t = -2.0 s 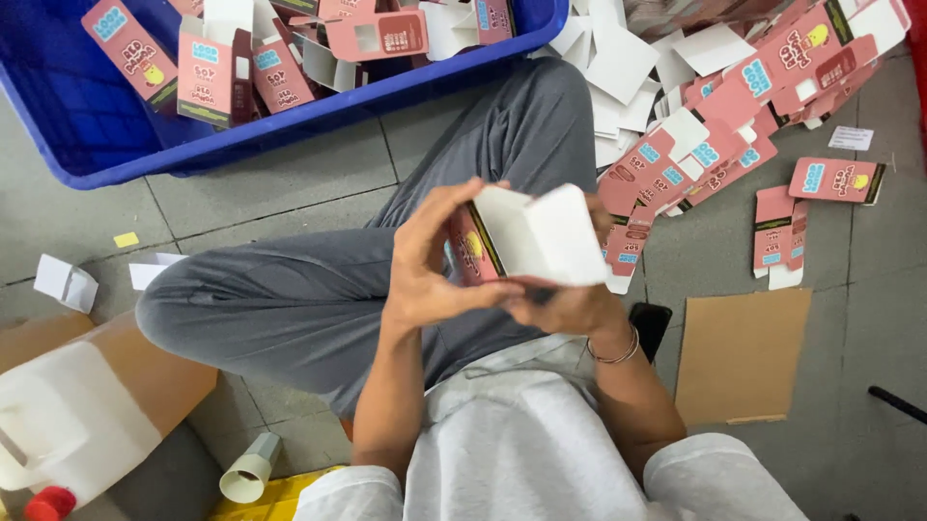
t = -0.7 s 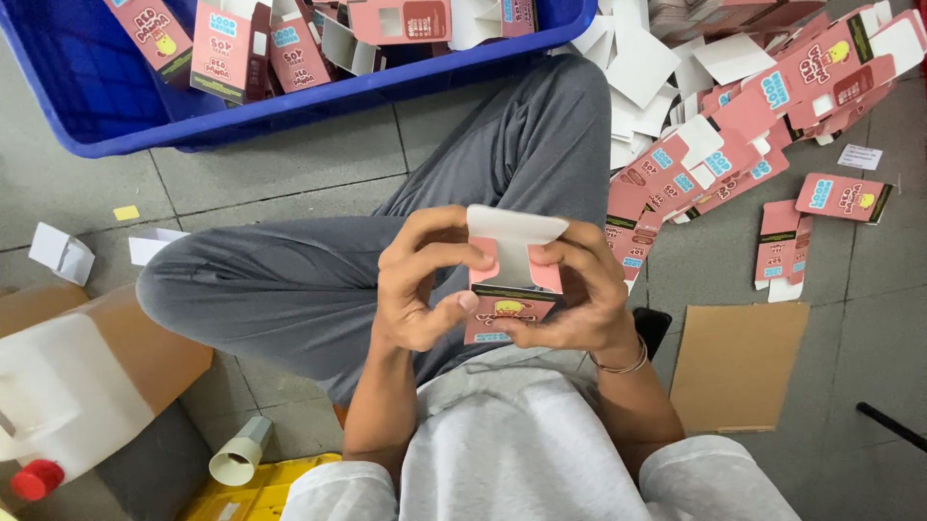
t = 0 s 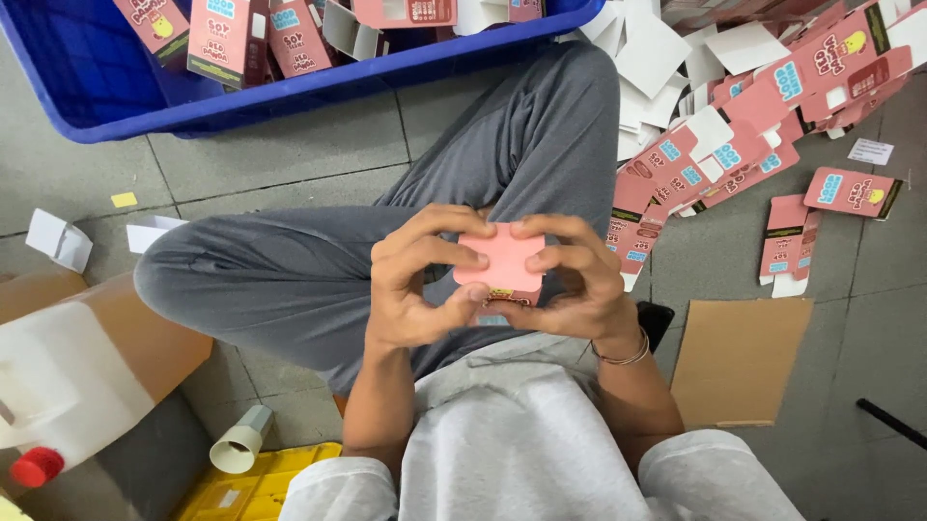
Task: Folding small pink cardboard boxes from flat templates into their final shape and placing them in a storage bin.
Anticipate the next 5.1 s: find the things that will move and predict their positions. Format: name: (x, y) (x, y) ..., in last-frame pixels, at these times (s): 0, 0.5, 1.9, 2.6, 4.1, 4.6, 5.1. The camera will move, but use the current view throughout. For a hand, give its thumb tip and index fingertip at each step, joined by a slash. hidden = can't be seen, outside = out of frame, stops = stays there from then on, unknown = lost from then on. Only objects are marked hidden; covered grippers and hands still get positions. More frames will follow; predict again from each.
pink cardboard box: (500, 275) (498, 272) (507, 280) (523, 279) (570, 190) (572, 179) (572, 179)
white folded card insert: (652, 55) (652, 55) (652, 55) (652, 55) (652, 50) (685, 102) (537, 259)
left hand: (489, 288)/(487, 261) (484, 257)/(490, 244) (495, 273)/(505, 253) (466, 247)/(483, 211) (532, 219)/(510, 184) (510, 222)/(501, 172) (494, 282)/(535, 191)
right hand: (491, 304)/(531, 264) (494, 300)/(522, 246) (501, 305)/(540, 252) (520, 255)/(533, 186) (612, 61)/(693, 38) (624, 142)/(723, 73) (572, 337)/(537, 179)

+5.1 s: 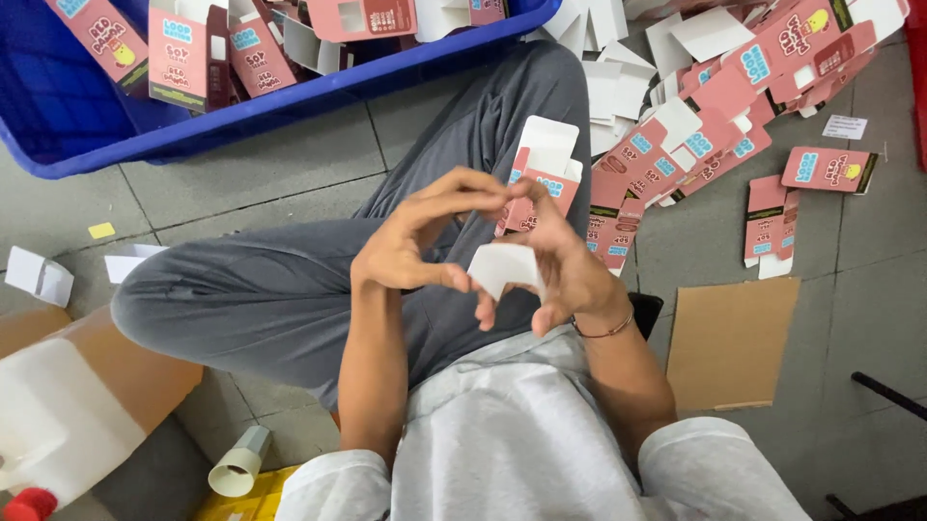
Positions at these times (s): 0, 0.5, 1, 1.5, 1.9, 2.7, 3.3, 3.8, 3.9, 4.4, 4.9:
pink cardboard box: (542, 181) (542, 181) (531, 188) (516, 231) (518, 249) (505, 248) (495, 257) (496, 253) (497, 251) (475, 276) (392, 184)
white folded card insert: (504, 269) (486, 309) (466, 230) (487, 228) (498, 263) hidden hidden hidden hidden (477, 303) (370, 190)
left hand: (471, 291)/(506, 198) (461, 344)/(505, 288) (452, 266)/(456, 193) (490, 264)/(480, 189) (504, 280)/(498, 230) (461, 292)/(518, 275) (494, 295)/(515, 289) (485, 288)/(514, 276) (488, 301)/(517, 291) (474, 305)/(451, 228) (404, 226)/(359, 162)
right hand: (552, 340)/(508, 185) (555, 306)/(512, 204) (507, 231)/(559, 170) (475, 251)/(517, 213) (473, 262)/(516, 223) (498, 273)/(517, 226) (496, 258)/(514, 243) (490, 258)/(510, 238) (481, 263)/(510, 234) (460, 293)/(483, 250) (480, 256)/(521, 180)

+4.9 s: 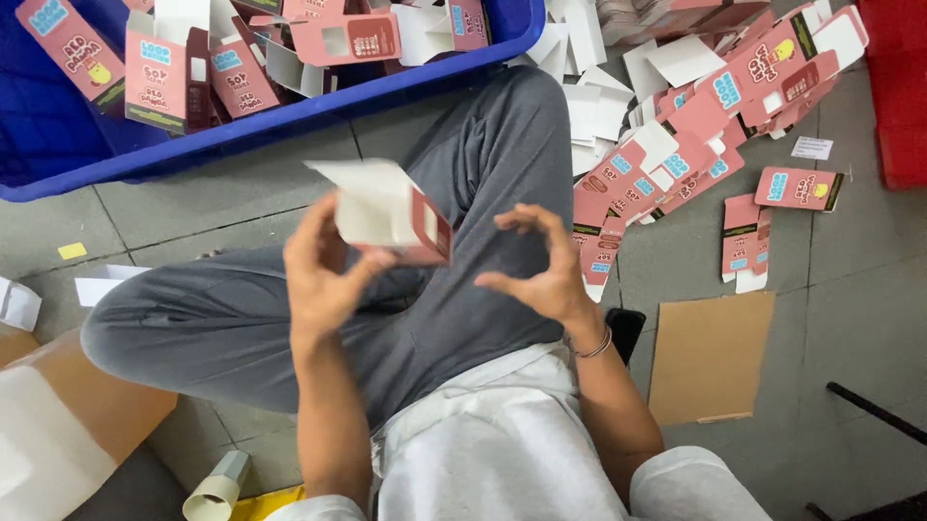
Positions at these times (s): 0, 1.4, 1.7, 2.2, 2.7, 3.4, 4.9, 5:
pink cardboard box: (636, 174) (652, 171) (681, 171) (611, 221) (550, 237) (546, 215) (439, 228) (448, 237)
left hand: (401, 253)/(356, 187) (506, 219)/(512, 189) (541, 238)/(547, 205) (540, 284)/(537, 207) (528, 287)/(488, 204) (523, 309)/(511, 240) (442, 277)/(381, 204) (405, 288)/(403, 220)
right hand: (476, 280)/(517, 206) (605, 172)/(677, 188) (630, 177)/(713, 185) (557, 262)/(691, 232) (488, 277)/(608, 205) (595, 169)/(529, 177) (433, 287)/(502, 198) (441, 283)/(504, 195)

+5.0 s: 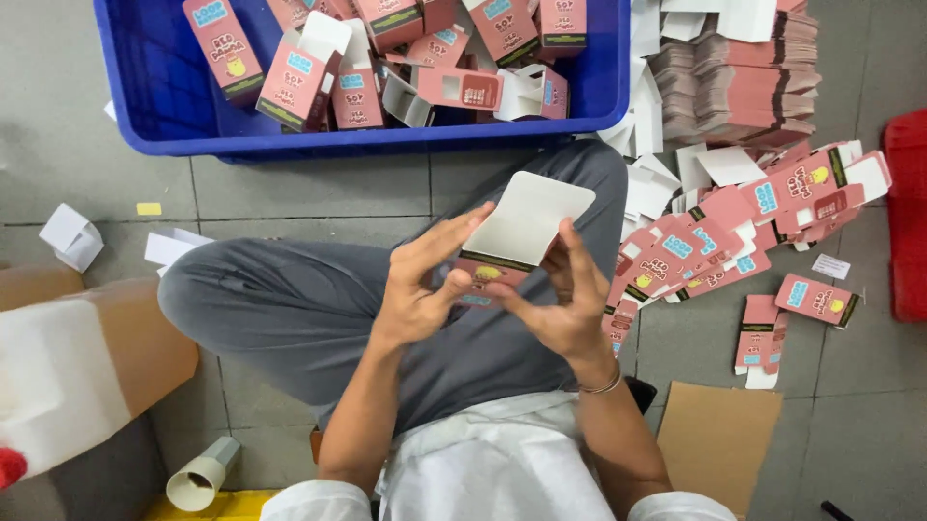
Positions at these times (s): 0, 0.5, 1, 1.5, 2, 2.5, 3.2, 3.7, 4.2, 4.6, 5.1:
pink cardboard box: (513, 243) (484, 276) (486, 305) (493, 312) (494, 309) (488, 302) stops
left hand: (475, 274)/(482, 219) (464, 298)/(466, 255) (461, 300)/(463, 265) (470, 293)/(480, 266) (489, 299)/(485, 271) (471, 273)/(481, 265) (471, 274)/(488, 263) (470, 267)/(484, 255) (471, 272)/(488, 263) (478, 273)/(486, 262) (475, 265)/(491, 264)
right hand: (485, 292)/(560, 222) (480, 310)/(506, 248) (485, 330)/(503, 262) (496, 321)/(517, 256) (490, 321)/(505, 259) (487, 318)/(511, 251) (480, 311)/(504, 257) (481, 314)/(507, 255) (481, 314)/(502, 261) (481, 313)/(500, 262) (477, 309)/(496, 254)

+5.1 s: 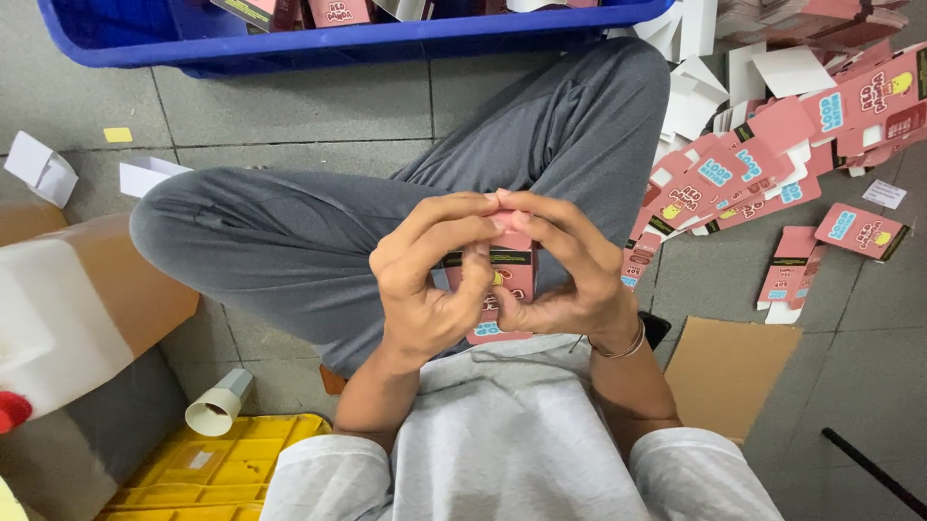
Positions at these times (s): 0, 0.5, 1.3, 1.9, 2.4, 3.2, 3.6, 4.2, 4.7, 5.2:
pink cardboard box: (498, 275) (518, 284) (524, 274) (515, 278) (519, 292) (565, 197) (597, 208) (586, 199) (622, 189) (622, 189)
white folded card insert: hidden hidden hidden hidden hidden (737, 22) (714, 18) (801, 52) (572, 221) (543, 229)
left hand: (482, 232)/(502, 230) (509, 263)/(507, 223) (514, 255)/(517, 233) (504, 247)/(499, 233) (483, 251)/(504, 224) (538, 257)/(527, 196) (571, 243)/(553, 201) (559, 248)/(543, 189) (541, 254)/(563, 183) (504, 266)/(508, 179)
right hand: (484, 280)/(508, 215) (522, 273)/(541, 227) (528, 248)/(533, 224) (528, 241)/(528, 223) (530, 243)/(526, 221) (621, 170)/(610, 166) (703, 35)/(728, 27) (796, 73)/(807, 53) (558, 239)/(561, 234) (590, 251)/(599, 242)

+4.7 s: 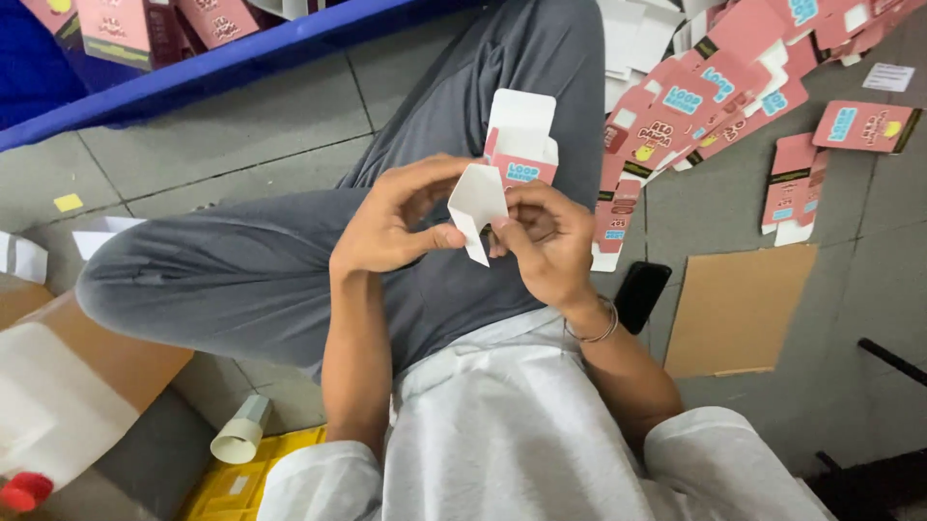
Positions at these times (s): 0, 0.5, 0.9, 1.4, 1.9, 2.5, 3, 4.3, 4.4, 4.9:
pink cardboard box: (521, 152) (521, 152) (496, 181) (482, 222) (480, 232) (474, 236) (468, 244) (453, 256) (456, 259) (461, 251)
white folded card insert: (477, 207) (449, 222) (436, 226) (408, 230) (398, 252) (399, 266) (408, 273) (437, 294) (435, 294) hidden
left hand: (470, 241)/(480, 159) (439, 261)/(414, 170) (425, 263)/(409, 195) (352, 308)/(396, 200) (389, 304)/(404, 246) (442, 302)/(427, 261) (472, 312)/(444, 282) (515, 378)/(457, 301) (531, 376)/(455, 299) (544, 299)/(484, 284)
right hand: (496, 216)/(497, 211) (526, 225)/(537, 212) (474, 235)/(527, 165) (471, 248)/(502, 214) (479, 243)/(503, 213) (479, 243)/(499, 219) (478, 243)/(494, 228) (465, 254)/(482, 237) (467, 255)/(485, 237) (481, 253)/(496, 234)

